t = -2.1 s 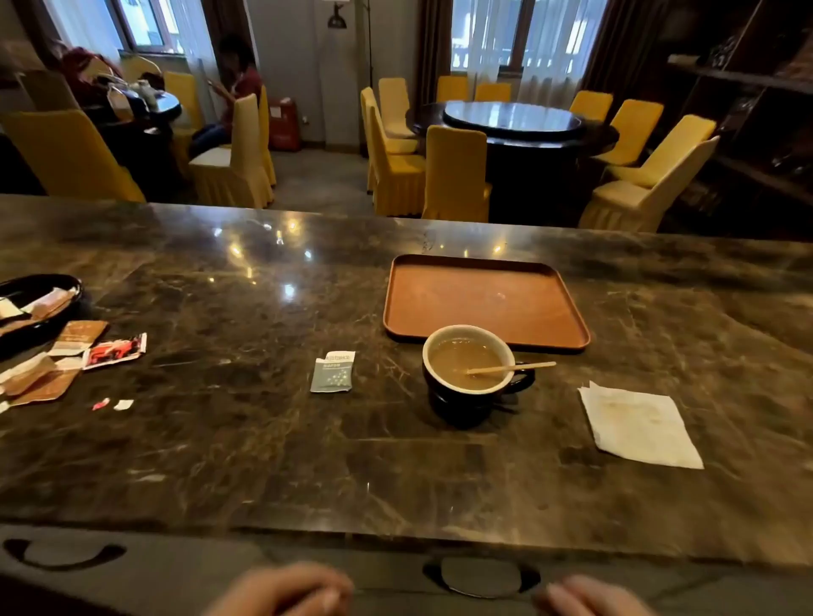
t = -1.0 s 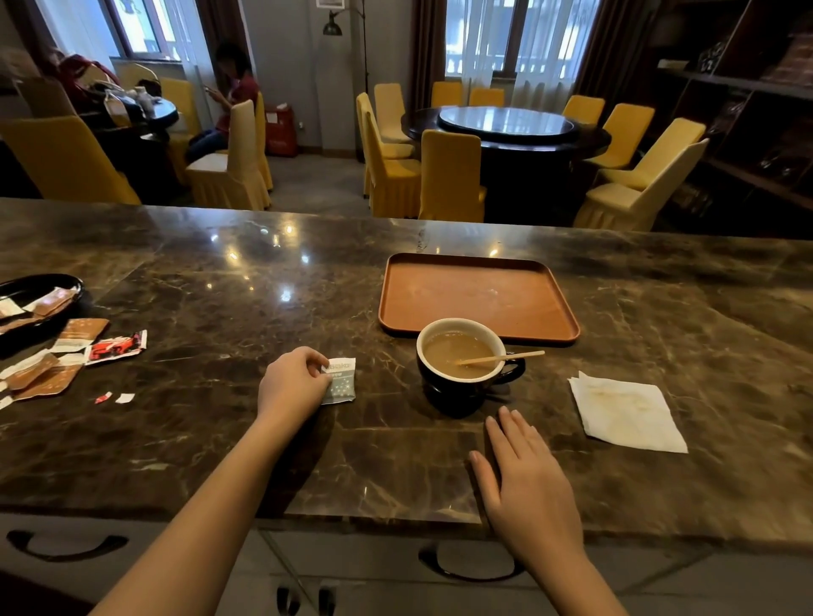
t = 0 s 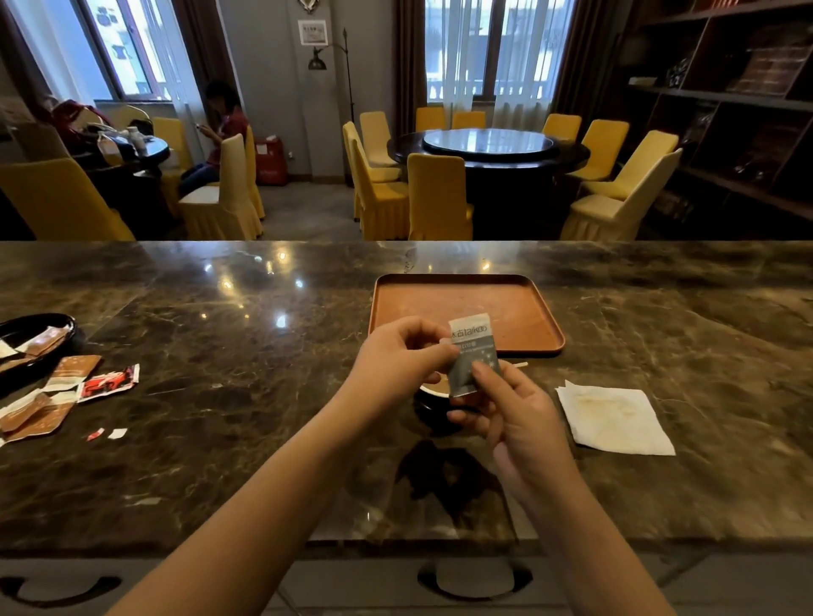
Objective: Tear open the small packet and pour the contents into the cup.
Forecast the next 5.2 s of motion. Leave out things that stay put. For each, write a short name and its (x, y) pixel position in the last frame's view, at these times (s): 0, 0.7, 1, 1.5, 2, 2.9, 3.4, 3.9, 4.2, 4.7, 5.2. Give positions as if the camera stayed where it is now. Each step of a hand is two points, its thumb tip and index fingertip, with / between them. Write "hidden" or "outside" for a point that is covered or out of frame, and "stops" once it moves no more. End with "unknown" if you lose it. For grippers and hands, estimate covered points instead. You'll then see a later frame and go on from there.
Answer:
small grey and white packet: (473, 356) (476, 309) (470, 317) (459, 313) (457, 315) (455, 313) (458, 313) (459, 312) (462, 312) (467, 309) (476, 315)
left hand: (454, 346)/(457, 342) (467, 318)/(467, 314) (463, 320)/(454, 324) (454, 322)/(442, 330) (454, 325)/(445, 331) (450, 329)/(445, 333) (452, 332)/(446, 335) (453, 324)/(447, 325) (446, 318)/(443, 327) (450, 311)/(442, 324) (464, 295)/(454, 303)
right hand: (476, 364)/(465, 347) (476, 319)/(468, 313) (472, 324)/(464, 317) (462, 318)/(460, 325) (459, 321)/(460, 328) (455, 328)/(454, 331) (458, 330)/(459, 332) (460, 327)/(460, 329) (465, 327)/(463, 328) (467, 323)/(460, 311) (479, 303)/(473, 299)

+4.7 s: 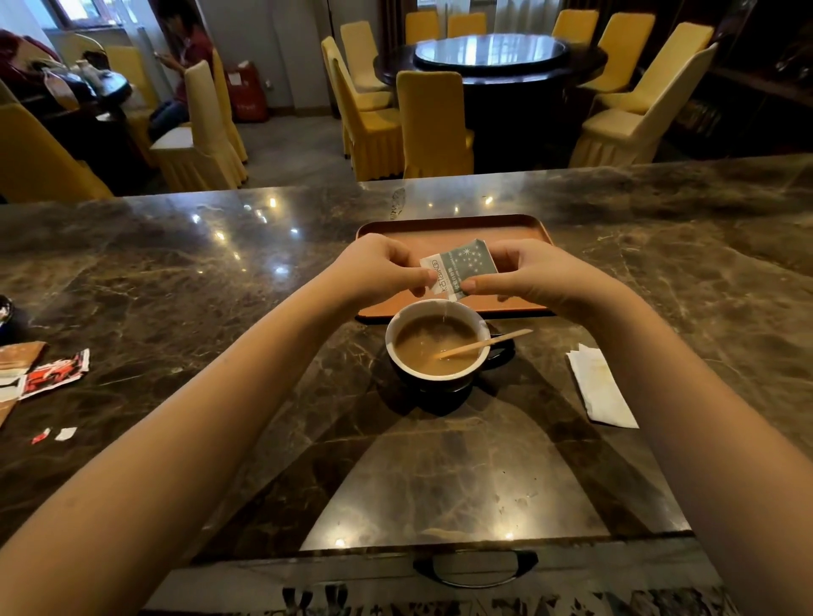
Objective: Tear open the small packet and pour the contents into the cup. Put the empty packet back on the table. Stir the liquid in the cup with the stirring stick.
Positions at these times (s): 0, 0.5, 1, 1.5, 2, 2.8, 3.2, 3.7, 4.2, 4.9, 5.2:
small grey and white packet: (459, 269) (469, 278) (471, 266) (483, 289) (447, 304) (298, 381) (274, 379) stops
wooden stirring stick: (484, 343) (484, 343) (484, 343) (484, 343) (484, 343) (457, 341) (491, 325) (490, 338) (451, 348) (442, 330) (457, 347)
left hand: (438, 272)/(428, 289) (453, 253)/(442, 263) (450, 267)/(453, 273) (456, 285)/(459, 282) (423, 284)/(428, 275) (283, 370)/(285, 372) (260, 362)/(246, 364) (394, 417)/(371, 355) stops
right hand: (459, 287)/(451, 271) (473, 262)/(466, 256) (476, 269)/(476, 253) (500, 266)/(498, 269) (465, 292)/(459, 286) (483, 315)/(465, 327) (504, 295)/(489, 307) (495, 301)/(487, 321) (458, 331)/(445, 341) (444, 313)/(437, 324) (453, 321)/(447, 336)

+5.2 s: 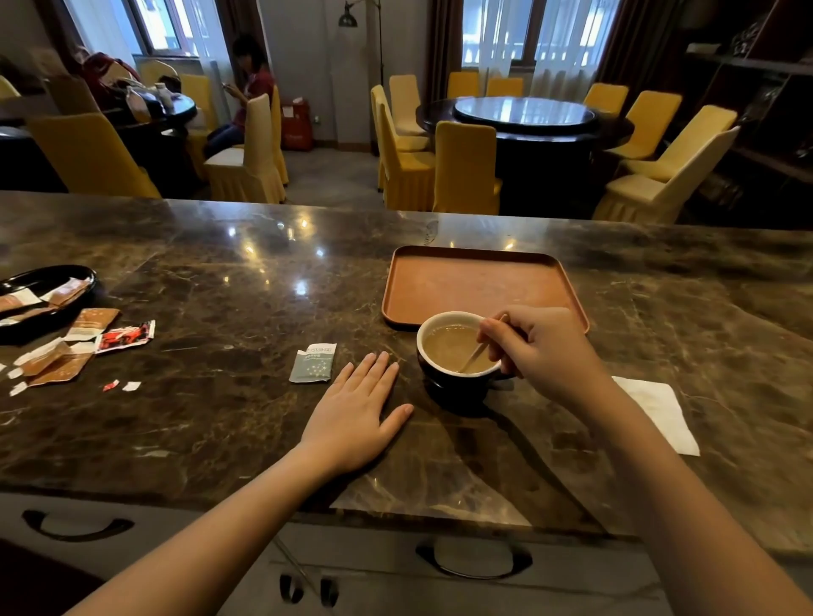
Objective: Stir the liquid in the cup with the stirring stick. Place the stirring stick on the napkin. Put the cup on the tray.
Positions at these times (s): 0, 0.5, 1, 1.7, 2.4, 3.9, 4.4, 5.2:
wooden stirring stick: (480, 348) (481, 331) (518, 324) (557, 328) (651, 372) (654, 440) (648, 423) (648, 423)
right hand: (481, 323)/(474, 336) (486, 309)/(482, 317) (532, 299)/(523, 301) (593, 313)/(570, 317) (690, 379)/(683, 374) (673, 481)/(669, 484) (541, 351)/(540, 336) (506, 336)/(498, 364)

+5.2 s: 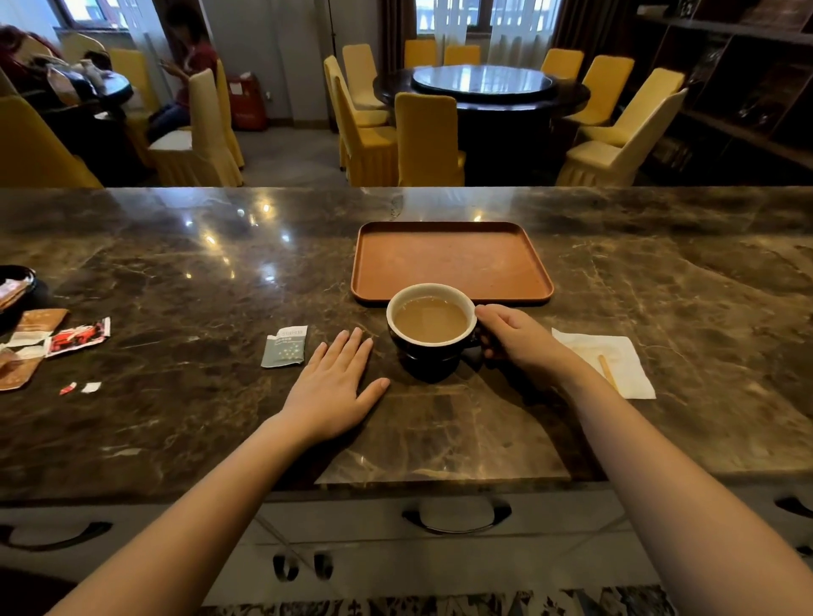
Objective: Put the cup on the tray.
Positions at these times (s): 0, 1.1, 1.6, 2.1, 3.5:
black cup with white rim: (432, 326) (452, 234) (443, 239) stops
left hand: (385, 375)/(371, 330) (388, 325)/(358, 294) stops
right hand: (474, 304)/(468, 332) (491, 223)/(491, 250) (476, 229)/(471, 251) (478, 231)/(469, 253) (487, 236)/(481, 230)

